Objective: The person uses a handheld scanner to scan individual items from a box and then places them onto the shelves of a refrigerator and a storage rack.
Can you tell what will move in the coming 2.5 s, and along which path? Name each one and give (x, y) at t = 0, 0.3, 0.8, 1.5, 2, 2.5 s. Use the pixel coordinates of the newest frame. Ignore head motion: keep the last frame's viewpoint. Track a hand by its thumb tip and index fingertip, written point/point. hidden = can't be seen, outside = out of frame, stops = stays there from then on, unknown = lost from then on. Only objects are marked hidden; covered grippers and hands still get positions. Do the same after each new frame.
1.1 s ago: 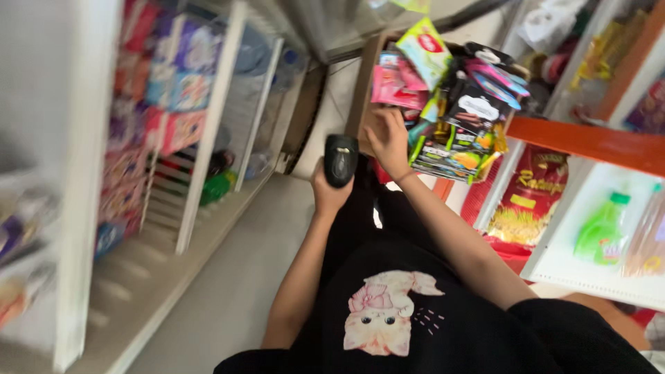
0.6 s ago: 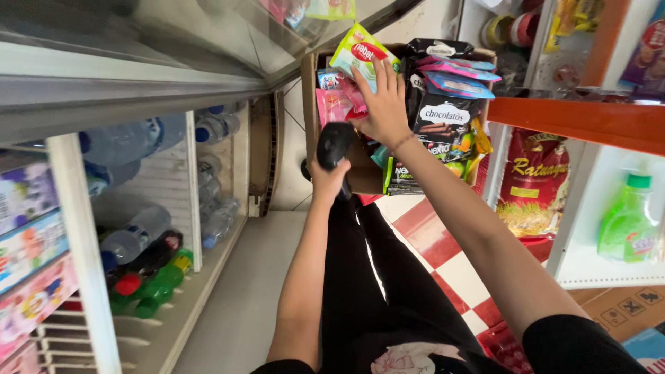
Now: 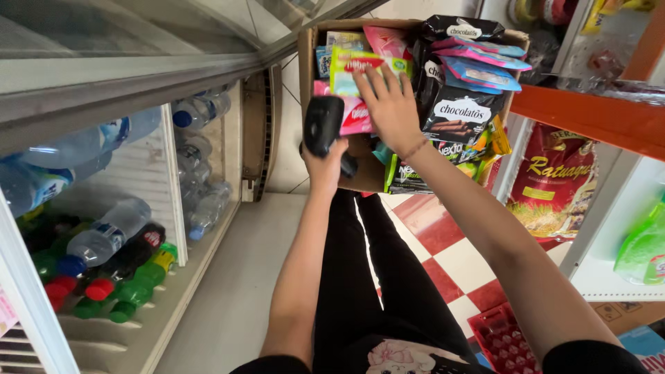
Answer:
black handheld barcode scanner: (323, 124) (312, 182) (327, 179) (325, 173) (310, 168) (347, 256)
green Nabati wafer packet: (369, 72) (364, 128) (366, 159) (348, 168) (348, 168) hidden
pink snack packet: (348, 112) (322, 151) (324, 141) stops
drink pouch with brown cap: hidden (377, 94) (377, 94) (348, 109) (353, 108) (379, 196)
left hand: (344, 142)/(333, 130) (335, 191)/(320, 177) (336, 198)/(330, 191) (336, 191)/(329, 177) (328, 189)/(325, 182) (370, 282)/(350, 239)
right hand: (371, 101)/(358, 69) (368, 154)/(351, 132) (356, 193)/(351, 170) (355, 103)/(355, 103) (348, 131)/(354, 132) (399, 211)/(393, 158)

